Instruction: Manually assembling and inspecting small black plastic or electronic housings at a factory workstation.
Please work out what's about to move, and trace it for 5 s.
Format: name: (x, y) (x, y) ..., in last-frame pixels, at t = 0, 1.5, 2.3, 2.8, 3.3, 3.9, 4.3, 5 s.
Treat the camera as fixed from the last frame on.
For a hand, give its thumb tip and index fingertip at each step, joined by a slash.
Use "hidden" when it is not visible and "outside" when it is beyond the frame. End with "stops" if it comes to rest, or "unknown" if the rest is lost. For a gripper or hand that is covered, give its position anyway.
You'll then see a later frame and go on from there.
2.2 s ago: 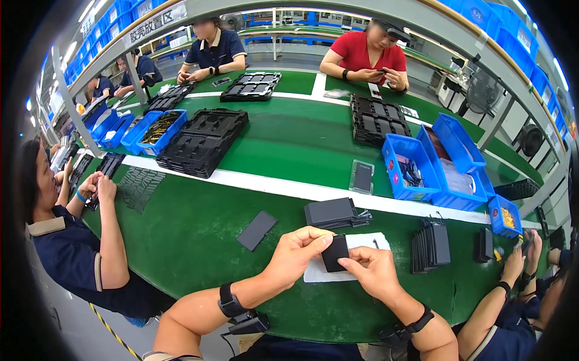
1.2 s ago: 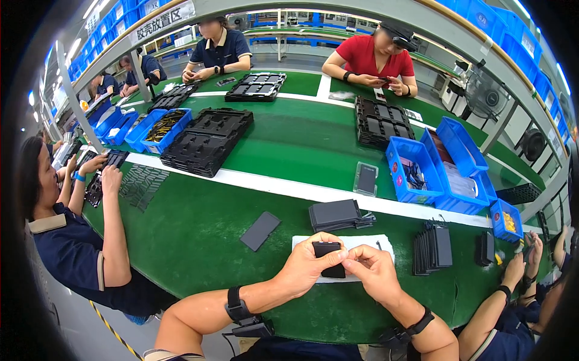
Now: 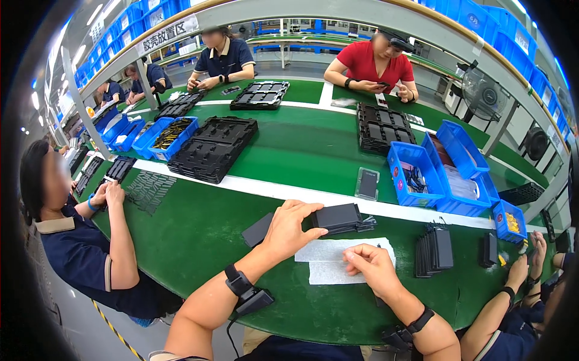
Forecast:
black rectangular panel: (336, 215) (340, 261) (342, 266) (342, 268) (337, 268) (336, 266) (333, 256) (330, 258)
left hand: (322, 233)/(320, 205) (338, 245)/(344, 243) (340, 254)/(347, 246) (347, 260)/(350, 257) (345, 256)/(346, 253) (344, 259)/(341, 259) (330, 235)/(331, 239) (348, 253)/(344, 248)
right hand: (347, 253)/(343, 255) (367, 252)/(357, 244) (360, 259)/(361, 257) (358, 261)/(359, 258) (353, 262)/(353, 256) (348, 267)/(348, 253) (344, 263)/(348, 251) (347, 259)/(351, 260)

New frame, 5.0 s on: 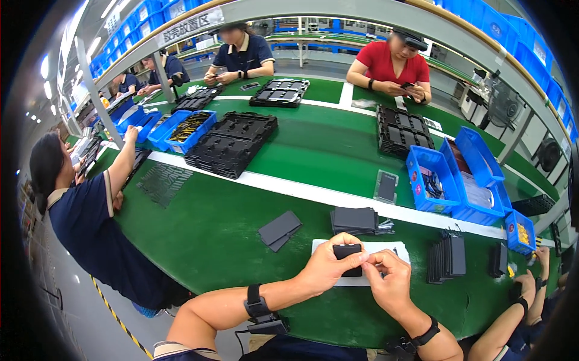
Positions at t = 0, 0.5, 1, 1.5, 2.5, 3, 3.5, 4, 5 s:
black rectangular panel: (348, 260) (287, 224) hidden hidden (280, 221) stops
black rectangular panel: (354, 218) (354, 218) (354, 218) (354, 218) (353, 223) (358, 260) (360, 263) stops
left hand: (366, 256)/(361, 251) (301, 199)/(295, 191) (304, 234)/(306, 208) (302, 223)/(316, 197) (351, 236)/(351, 215) (365, 253)/(364, 231) (361, 254)/(362, 250) (356, 249)/(359, 247) (361, 257)/(362, 254)
right hand: (364, 261)/(367, 262) (362, 265)/(358, 259) (364, 265)/(360, 260) (366, 264)/(361, 262) (374, 251)/(365, 251) (369, 258)/(371, 261) (377, 255)/(374, 248) (384, 256)/(378, 247) (374, 262)/(371, 253)

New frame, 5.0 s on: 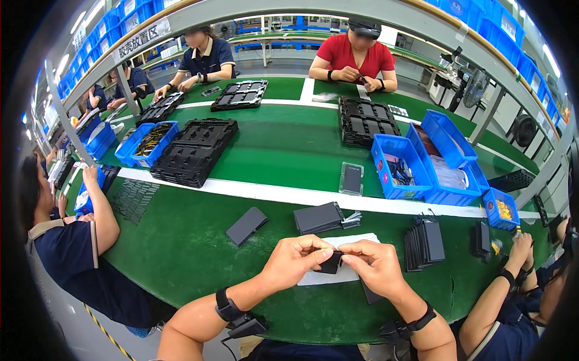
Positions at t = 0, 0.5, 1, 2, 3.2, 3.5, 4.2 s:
black rectangular panel: (328, 262) (324, 264) (321, 264) (317, 257) (257, 230) (245, 224) (245, 224)
black rectangular panel: (317, 216) (317, 216) (317, 216) (317, 216) (317, 216) (318, 216) (329, 256)
left hand: (330, 253)/(333, 249) (332, 256)/(333, 251) (330, 256)/(328, 253) (330, 247)/(327, 242) (286, 219)/(276, 197) (306, 234)/(304, 211) (330, 252)/(328, 236)
right hand: (344, 257)/(341, 248) (342, 259)/(340, 251) (339, 263)/(335, 249) (331, 260)/(338, 257) (332, 258)/(327, 258) (331, 257)/(326, 259) (336, 253)/(335, 253)

